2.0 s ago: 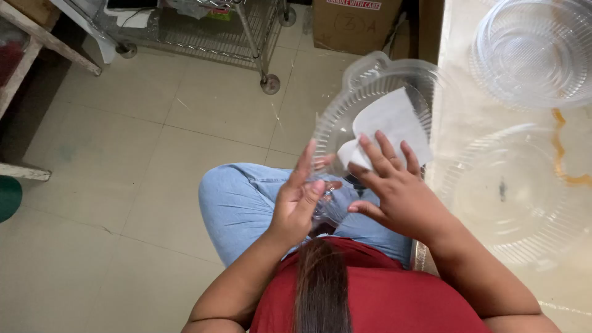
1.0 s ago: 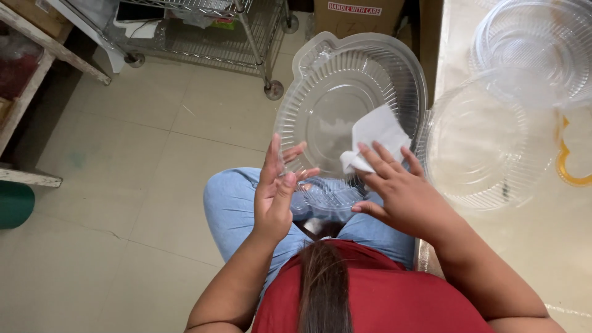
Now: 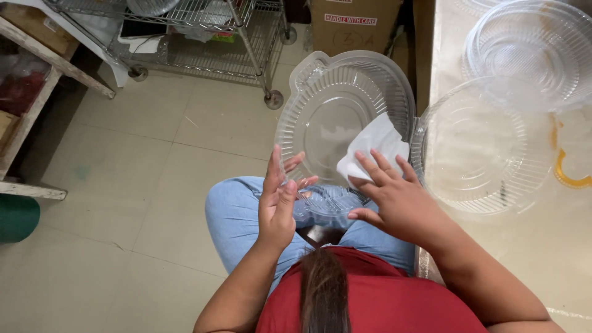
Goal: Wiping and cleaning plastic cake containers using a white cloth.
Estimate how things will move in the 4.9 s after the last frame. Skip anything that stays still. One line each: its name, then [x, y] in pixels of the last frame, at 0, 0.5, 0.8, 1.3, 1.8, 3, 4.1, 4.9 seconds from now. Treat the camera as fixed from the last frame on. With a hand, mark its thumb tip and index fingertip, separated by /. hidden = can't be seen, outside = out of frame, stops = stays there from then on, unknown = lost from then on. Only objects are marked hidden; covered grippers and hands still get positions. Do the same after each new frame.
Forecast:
white cloth: [375, 146] [370, 150] [369, 151] [389, 138] [371, 172] [412, 123] [363, 160] [380, 182]
clear hinged plastic cake container: [407, 141] [409, 146] [419, 155] [431, 185] [417, 160] [433, 174] [421, 162] [416, 166]
left hand: [291, 183]/[276, 147] [298, 186]/[283, 149] [304, 186]/[292, 149] [333, 205]/[324, 166] [310, 192]/[296, 155] [320, 196]/[312, 159] [301, 184]/[290, 146] [306, 194]/[298, 159]
right hand: [349, 217]/[354, 179] [350, 220]/[353, 184] [349, 223]/[348, 187] [358, 205]/[366, 163] [354, 241]/[353, 195] [370, 189]/[382, 145] [347, 239]/[340, 195] [348, 242]/[341, 199]

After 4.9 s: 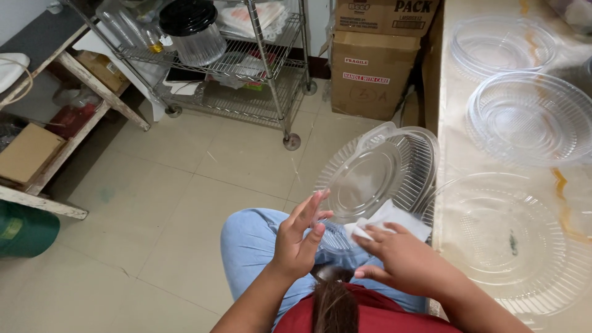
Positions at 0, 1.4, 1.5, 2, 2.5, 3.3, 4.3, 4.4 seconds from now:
white cloth: [390, 220] [368, 217] [378, 212] [429, 171] [424, 170] [397, 184] [373, 197] [380, 197]
clear hinged plastic cake container: [426, 205] [442, 170] [436, 168] [426, 166] [448, 191] [446, 196] [447, 187] [439, 186]
left hand: [323, 224]/[319, 191] [341, 221]/[333, 186] [328, 218]/[318, 184] [322, 224]/[311, 189] [349, 238]/[342, 201] [353, 237]/[347, 201] [328, 230]/[321, 189] [319, 232]/[305, 194]
right hand: [358, 276]/[352, 234] [373, 277]/[353, 230] [372, 270]/[352, 229] [391, 213]/[400, 179] [383, 219]/[403, 172] [365, 238]/[379, 195] [350, 262]/[351, 208] [354, 254]/[361, 203]

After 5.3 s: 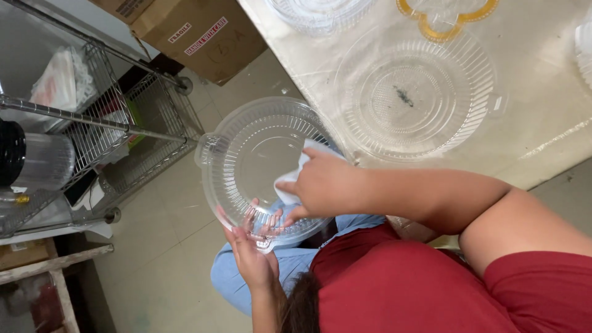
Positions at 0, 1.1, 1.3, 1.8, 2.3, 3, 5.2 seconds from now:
white cloth: [301, 171] [397, 43] [395, 34] [335, 121] [387, 130] [434, 60] outside
clear hinged plastic cake container: [331, 137] [229, 139] [225, 151] [232, 186] [266, 186] [280, 170] [224, 192]
left hand: [232, 228]/[220, 208] [148, 287]/[134, 260] [148, 299]/[139, 267] [145, 315]/[141, 276] [158, 299]/[162, 262] [171, 297]/[157, 257] [146, 283]/[149, 261]
right hand: [291, 227]/[285, 186] [423, 21]/[390, 24] outside/[390, 17] [344, 93]/[323, 94] [383, 109]/[368, 105] [443, 41]/[430, 62] outside

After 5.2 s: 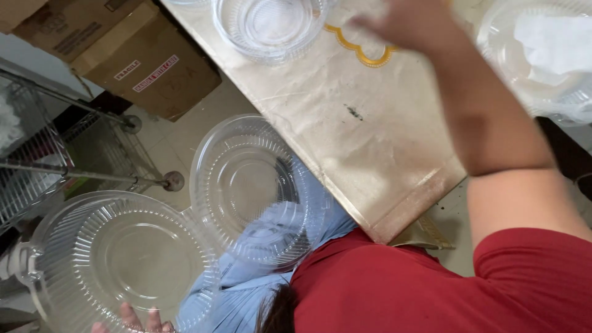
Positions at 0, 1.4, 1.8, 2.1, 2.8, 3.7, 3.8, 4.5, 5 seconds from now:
clear hinged plastic cake container: [190, 227] [112, 253] [160, 254] [161, 262] [145, 293] [166, 277] [166, 277] [157, 274] [131, 288]
clear hinged plastic cake container: [264, 20] [281, 73] [305, 77] [280, 101] [280, 104] [283, 103] [283, 104] [280, 112] [280, 112]
clear hinged plastic cake container: hidden hidden hidden hidden [298, 83] [302, 81] [302, 81] [285, 53] hidden
left hand: outside/[104, 313] outside outside outside outside outside outside outside outside
right hand: [358, 25]/outside [354, 129]/[349, 95] [384, 122]/[377, 93] [319, 137]/[302, 102] [287, 128]/[289, 128] [284, 128]/[266, 147] [284, 127]/[267, 147] [310, 43]/[303, 67] unknown

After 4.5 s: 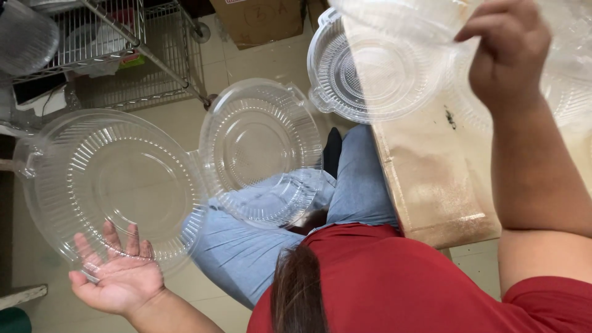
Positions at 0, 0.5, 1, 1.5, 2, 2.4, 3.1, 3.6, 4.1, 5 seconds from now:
clear hinged plastic cake container: [196, 171] [172, 170] [277, 89] [300, 83] [309, 81] [272, 91] [240, 104] [236, 109] [252, 125] [282, 135]
left hand: [75, 275]/[79, 236] [74, 279]/[92, 241] [120, 210]/[115, 155] [201, 209]/[194, 156] [163, 221]/[178, 166] [138, 228]/[144, 173] [122, 237]/[130, 185] [116, 240]/[120, 188] [107, 256]/[102, 194] [166, 220]/[146, 192]

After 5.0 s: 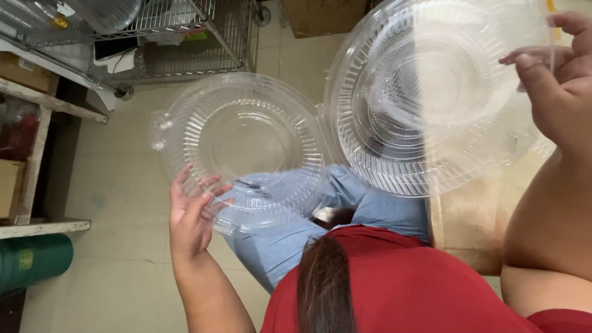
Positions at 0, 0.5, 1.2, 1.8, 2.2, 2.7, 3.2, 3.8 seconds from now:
clear hinged plastic cake container: [328, 130] [333, 131] [329, 104] [325, 98] [322, 129] [192, 101] [195, 82] [189, 85]
clear hinged plastic cake container: [511, 89] [511, 89] [511, 89] [511, 89] [511, 89] [511, 89] [523, 91] [547, 82]
left hand: [206, 194]/[192, 165] [197, 183]/[195, 169] [208, 195]/[186, 170] [193, 204]/[178, 170] [160, 200]/[197, 173] [118, 217]/[144, 188] [124, 210]/[155, 184] [125, 210]/[152, 182]
right hand: [528, 63]/[552, 34] [521, 56]/[544, 32] [547, 74]/[554, 50] [533, 64]/[552, 35] [565, 42]/[523, 22] [497, 87]/[509, 52] [421, 137]/[419, 114] [429, 114]/[421, 97]

